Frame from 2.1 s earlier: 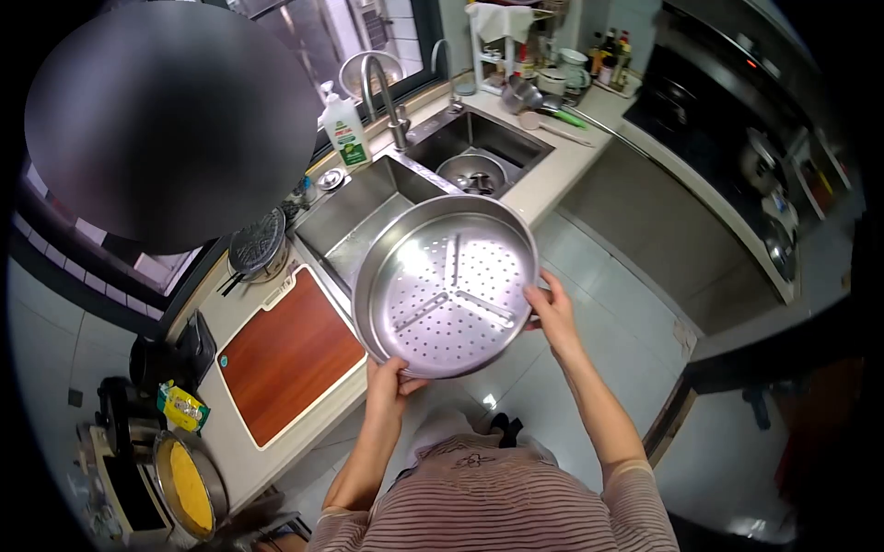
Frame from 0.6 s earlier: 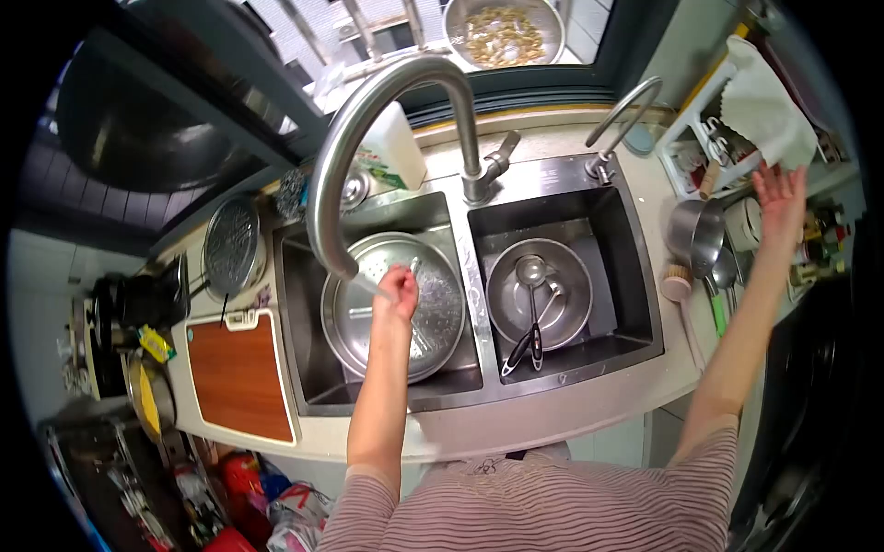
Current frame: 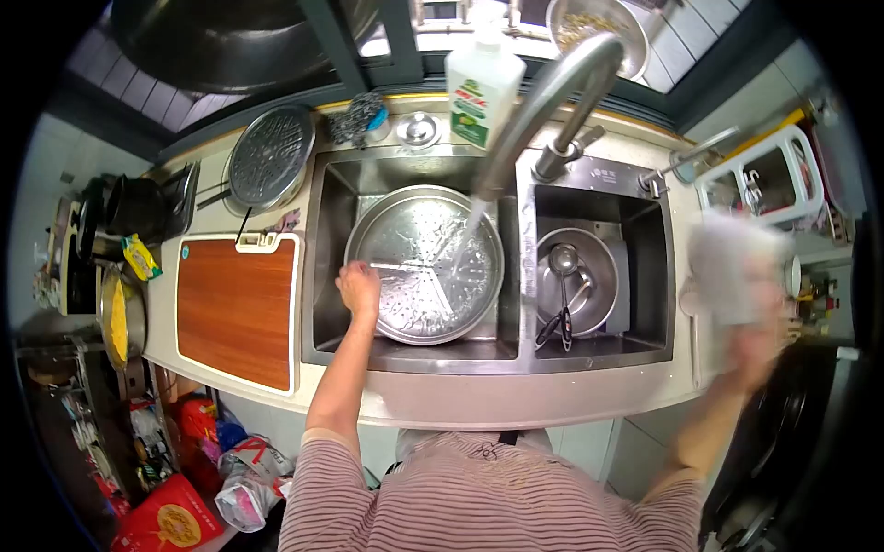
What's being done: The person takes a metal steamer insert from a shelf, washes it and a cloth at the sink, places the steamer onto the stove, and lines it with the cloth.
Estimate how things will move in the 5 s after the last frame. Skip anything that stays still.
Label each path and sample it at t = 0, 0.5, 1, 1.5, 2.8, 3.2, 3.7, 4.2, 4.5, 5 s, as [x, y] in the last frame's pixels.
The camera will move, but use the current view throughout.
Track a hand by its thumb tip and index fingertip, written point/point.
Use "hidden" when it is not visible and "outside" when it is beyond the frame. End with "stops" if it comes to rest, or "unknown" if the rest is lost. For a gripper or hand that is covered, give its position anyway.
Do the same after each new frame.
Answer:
white cloth: [732, 269] [390, 254] [410, 323] [382, 230] [442, 249] [393, 264] [384, 228] [423, 220] [410, 216] [475, 293]
left hand: [371, 268]/[360, 263] [355, 272]/[348, 262] [363, 277]/[351, 265] [359, 283]/[353, 270] [361, 288]/[352, 272] [362, 286]/[353, 273] [373, 300]/[358, 283] stops
right hand: [716, 307]/[720, 256] [385, 280]/[378, 262] [410, 322]/[410, 316] [385, 229]/[396, 222] [434, 268]/[444, 236] [395, 287]/[383, 267] [380, 244]/[383, 230] [432, 226]/[435, 217] [414, 227]/[418, 218] [474, 288]/[475, 287]

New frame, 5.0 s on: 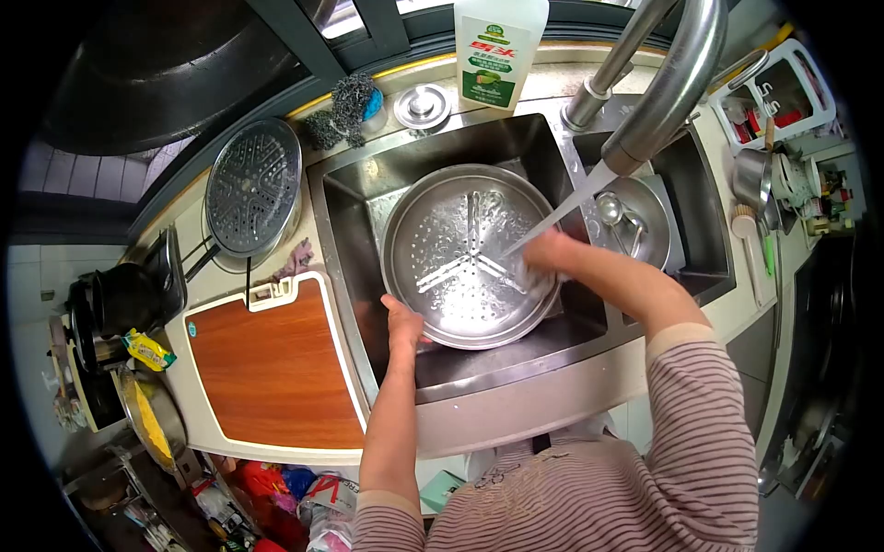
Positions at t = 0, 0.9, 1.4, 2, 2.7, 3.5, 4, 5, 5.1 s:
perforated metal steamer insert: [472, 257] [471, 255] [471, 255] [471, 255] [477, 272] [420, 271] [442, 263] [444, 267] [453, 273]
white cloth: [536, 273] [525, 280] [520, 291] [511, 281] [584, 222] [481, 172] [467, 280] [540, 261] [546, 267]
left hand: [415, 315]/[398, 301] [506, 266]/[518, 257] [540, 304]/[525, 284] [516, 318]/[493, 282] [476, 342]/[462, 332] [327, 310]/[354, 291] [389, 278]/[412, 268] [371, 269]/[397, 248] [375, 255]/[401, 240]
right hand: [531, 268]/[530, 265] [525, 248]/[516, 232] [507, 269]/[500, 266] [527, 271]/[518, 254] [593, 231]/[589, 212] [479, 168]/[473, 158] [471, 316]/[472, 278] [541, 266]/[531, 267] [551, 281]/[544, 278]

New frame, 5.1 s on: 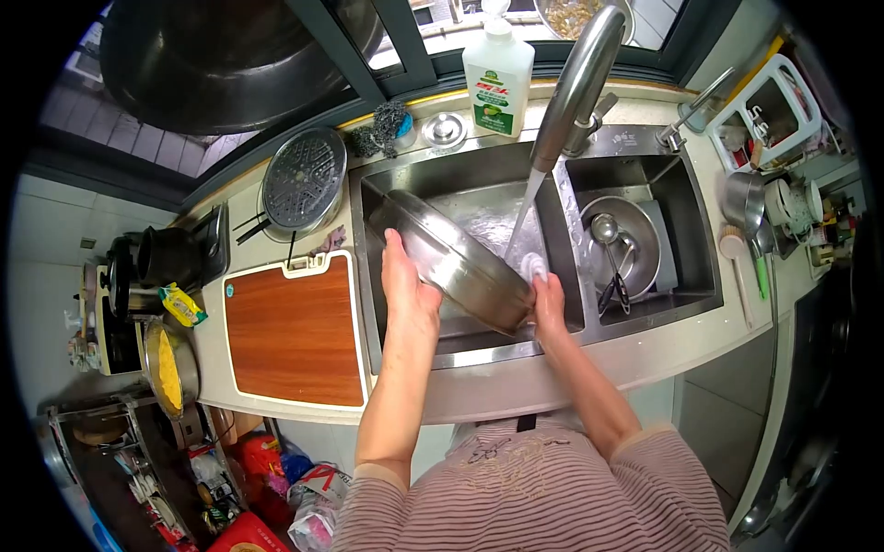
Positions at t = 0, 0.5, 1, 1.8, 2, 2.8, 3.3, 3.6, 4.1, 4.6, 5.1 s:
perforated metal steamer insert: [453, 262] [466, 243] [444, 235] [466, 256] [466, 256] [466, 256] [466, 256] [466, 256] [466, 256] [472, 255] [445, 231]
white cloth: [533, 268] [490, 195] [518, 299] [499, 252] [504, 250] [471, 280] [494, 297] [509, 309] [571, 361] stops
left hand: [390, 230]/[411, 224] [418, 204]/[437, 200] [457, 203]/[447, 195] [478, 236]/[490, 232] [484, 235]/[490, 235] [498, 285]/[488, 272] [505, 303]/[497, 307] [512, 341]/[500, 306] [536, 351]/[519, 321] [420, 304]/[413, 294] [382, 265]/[376, 222]
right hand: [536, 278]/[532, 278] [502, 217]/[499, 194] [535, 307]/[530, 293] [500, 259]/[495, 232] [507, 233]/[500, 229] [458, 267]/[441, 266] [489, 270]/[483, 278] [548, 228]/[549, 218] [604, 91]/[601, 89] [533, 289]/[527, 271] [594, 100]/[593, 105]

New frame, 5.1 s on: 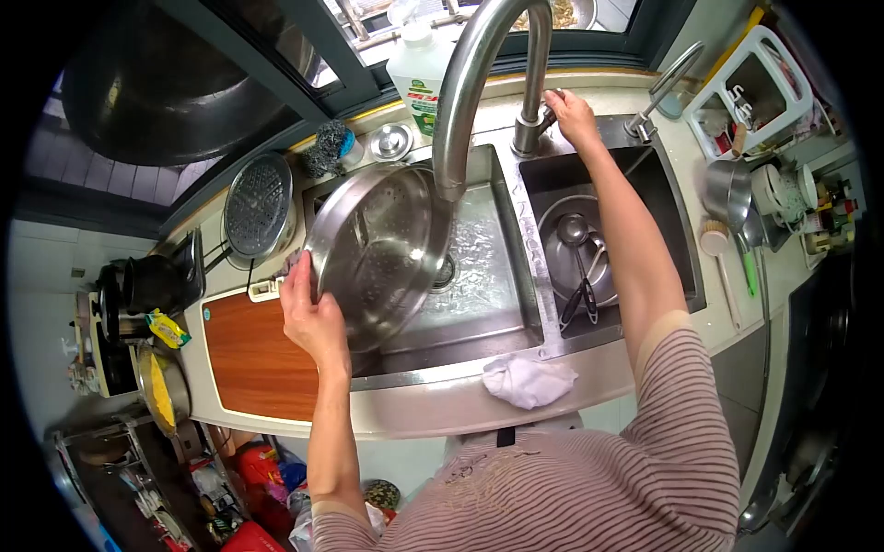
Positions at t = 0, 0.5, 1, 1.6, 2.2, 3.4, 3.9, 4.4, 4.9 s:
perforated metal steamer insert: [378, 257] [434, 276] [442, 270] stops
white cloth: [529, 381] [529, 381] [458, 244] [466, 315] [439, 278] hidden hidden [543, 315] [666, 250]
left hand: [319, 295]/[307, 256] [380, 319]/[373, 307] [377, 307]/[363, 291] [379, 307]/[363, 292] [382, 299]/[363, 288] [501, 309]/[495, 292] [512, 305]/[493, 281] [542, 318]/[546, 290] [702, 242]/[703, 221]
right hand: [547, 94]/[549, 99] [529, 348]/[517, 323] [464, 245]/[471, 236] [463, 315]/[454, 312] [443, 276]/[446, 266] [465, 275]/[452, 266] [488, 266]/[489, 251] [575, 342]/[566, 316] [736, 270]/[721, 242]

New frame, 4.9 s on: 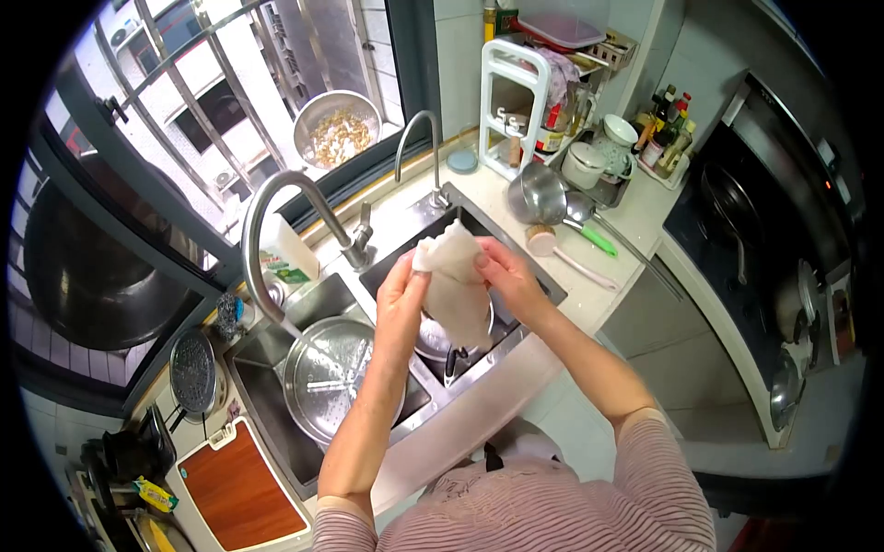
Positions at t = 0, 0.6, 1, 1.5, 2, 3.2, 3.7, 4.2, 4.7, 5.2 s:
perforated metal steamer insert: [341, 379] [341, 379] [341, 379] [350, 381] [285, 384] [366, 415] [608, 364] [769, 215] [756, 202] [747, 205]
white cloth: [454, 283] [517, 78] stops
left hand: [430, 267]/[437, 251] [497, 51]/[483, 25] [371, 374]/[362, 366] [330, 432]/[328, 431] [261, 388]/[240, 390] [325, 452]/[306, 426] [430, 432]/[449, 371] [751, 201]/[745, 202] [732, 186]/[727, 184] [725, 188]/[719, 181]
right hand: [473, 264]/[463, 253] [545, 39]/[544, 27] [444, 247]/[435, 229] [352, 250]/[354, 241] [317, 450]/[319, 446] [421, 426]/[399, 419] [664, 474]/[669, 464] [783, 274]/[785, 276] [772, 242]/[773, 240] [761, 247]/[762, 240]

